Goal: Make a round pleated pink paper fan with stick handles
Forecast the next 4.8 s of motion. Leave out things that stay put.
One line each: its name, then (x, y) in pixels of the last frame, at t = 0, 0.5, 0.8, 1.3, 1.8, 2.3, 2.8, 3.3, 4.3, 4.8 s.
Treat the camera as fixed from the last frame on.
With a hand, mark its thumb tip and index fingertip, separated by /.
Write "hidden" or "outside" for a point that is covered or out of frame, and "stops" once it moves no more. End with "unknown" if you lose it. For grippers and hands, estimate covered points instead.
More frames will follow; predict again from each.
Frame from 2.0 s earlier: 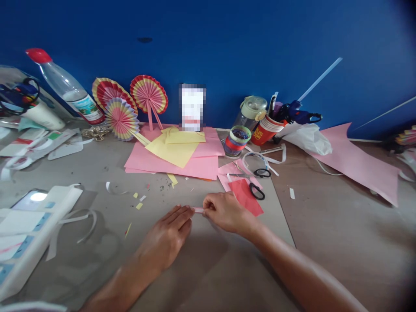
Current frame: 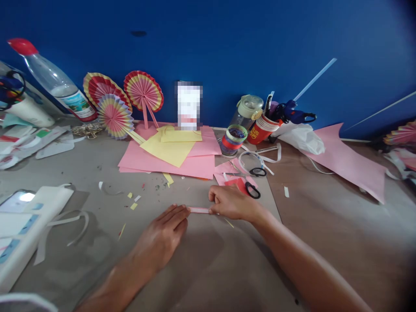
pleated pink paper fan: (198, 211) (198, 210) (198, 210) (202, 210) (208, 197) (212, 178) (207, 183) (208, 186) (219, 199) (212, 194)
left hand: (181, 226)/(191, 221) (182, 225)/(191, 220) (182, 226)/(191, 221) (189, 222)/(198, 213) (188, 196)/(181, 179) (217, 178)/(212, 175) (208, 180)/(207, 175) (208, 180)/(208, 177) (220, 194)/(222, 194) (214, 189)/(216, 189)
right hand: (212, 211)/(213, 204) (211, 212)/(214, 206) (213, 213)/(213, 208) (213, 212)/(214, 208) (212, 199)/(211, 202) (223, 174)/(215, 171) (216, 186)/(207, 188) (223, 184)/(215, 189) (218, 176)/(219, 182) (232, 169)/(225, 170)

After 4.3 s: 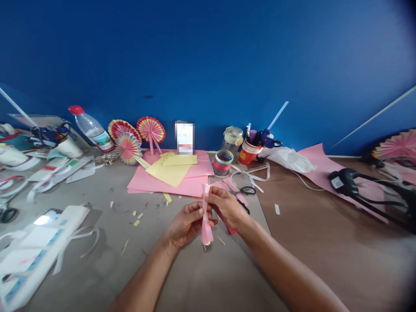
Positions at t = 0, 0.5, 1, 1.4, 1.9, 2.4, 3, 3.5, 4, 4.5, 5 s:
pleated pink paper fan: (205, 214) (200, 209) stops
left hand: (206, 210)/(209, 210) (201, 205)/(204, 205) (198, 203)/(199, 200) (199, 202)/(200, 201) (201, 202)/(201, 204) stops
right hand: (203, 194)/(206, 199) (215, 188)/(211, 190) (202, 207)/(203, 213) (201, 208)/(204, 214) (203, 208)/(203, 215) (206, 208)/(205, 214) (204, 209)/(203, 215) (208, 207)/(207, 214) (206, 208)/(205, 214) (208, 209)/(207, 217) (203, 207)/(204, 215)

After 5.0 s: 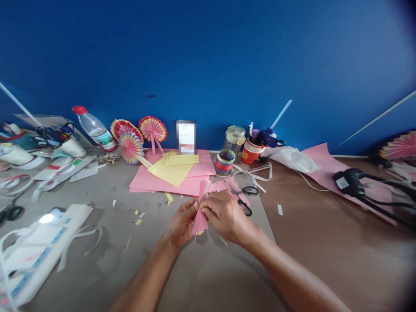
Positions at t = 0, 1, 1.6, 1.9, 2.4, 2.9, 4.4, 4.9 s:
left hand: (201, 202)/(204, 206) (203, 204)/(206, 207) (201, 201)/(202, 201) (202, 202)/(203, 203) (201, 203)/(203, 202) (202, 203)/(204, 202) (204, 206)/(206, 204) (208, 211)/(211, 205)

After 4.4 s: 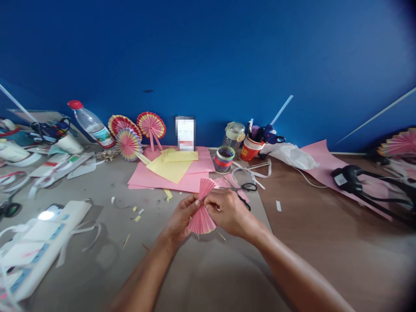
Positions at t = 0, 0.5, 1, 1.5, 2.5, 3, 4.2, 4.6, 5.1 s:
left hand: (202, 202)/(205, 201) (207, 207)/(210, 201) (209, 209)/(212, 202) (209, 209)/(211, 203) (211, 207)/(212, 205) (209, 210)/(210, 208) (210, 209)/(212, 204) (213, 210)/(214, 206) (204, 201)/(208, 200)

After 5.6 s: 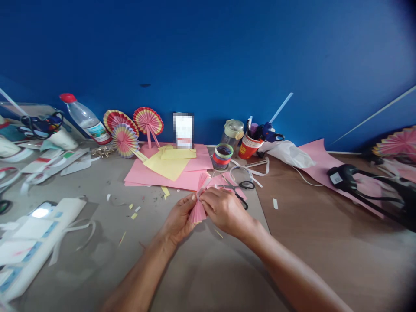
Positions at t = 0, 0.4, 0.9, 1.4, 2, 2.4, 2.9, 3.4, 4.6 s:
small white tape backing strip: hidden hidden hidden hidden hidden hidden hidden (208, 196) (253, 172)
right hand: (203, 200)/(202, 203) (203, 202)/(203, 205) (205, 200)/(202, 204) (206, 200)/(203, 205) (207, 201)/(204, 207) (210, 200)/(208, 205) (214, 196)/(212, 201) (217, 192)/(214, 196) (260, 169)/(256, 167)

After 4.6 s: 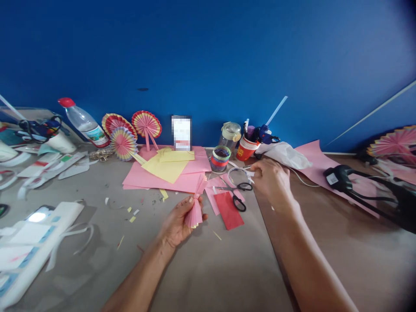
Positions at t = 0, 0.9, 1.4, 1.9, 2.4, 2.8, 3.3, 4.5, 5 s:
pleated pink paper fan: (196, 202) (202, 210) (201, 208) (200, 206) (200, 207) (195, 204) (193, 205) (189, 186) (191, 196)
left hand: (197, 199)/(199, 199) (200, 208)/(206, 209) (200, 205)/(202, 207) (196, 201)/(200, 200) (196, 200)/(200, 195) (191, 197)/(194, 193) (187, 195)/(191, 192) (186, 194)/(184, 191) (199, 198)/(198, 195)
right hand: (258, 171)/(253, 169) (202, 196)/(206, 198) (200, 199)/(204, 198) (203, 204)/(203, 203) (203, 221)/(192, 200) (198, 224)/(189, 196) (196, 227)/(186, 195) (198, 194)/(196, 190) (204, 195)/(200, 190)

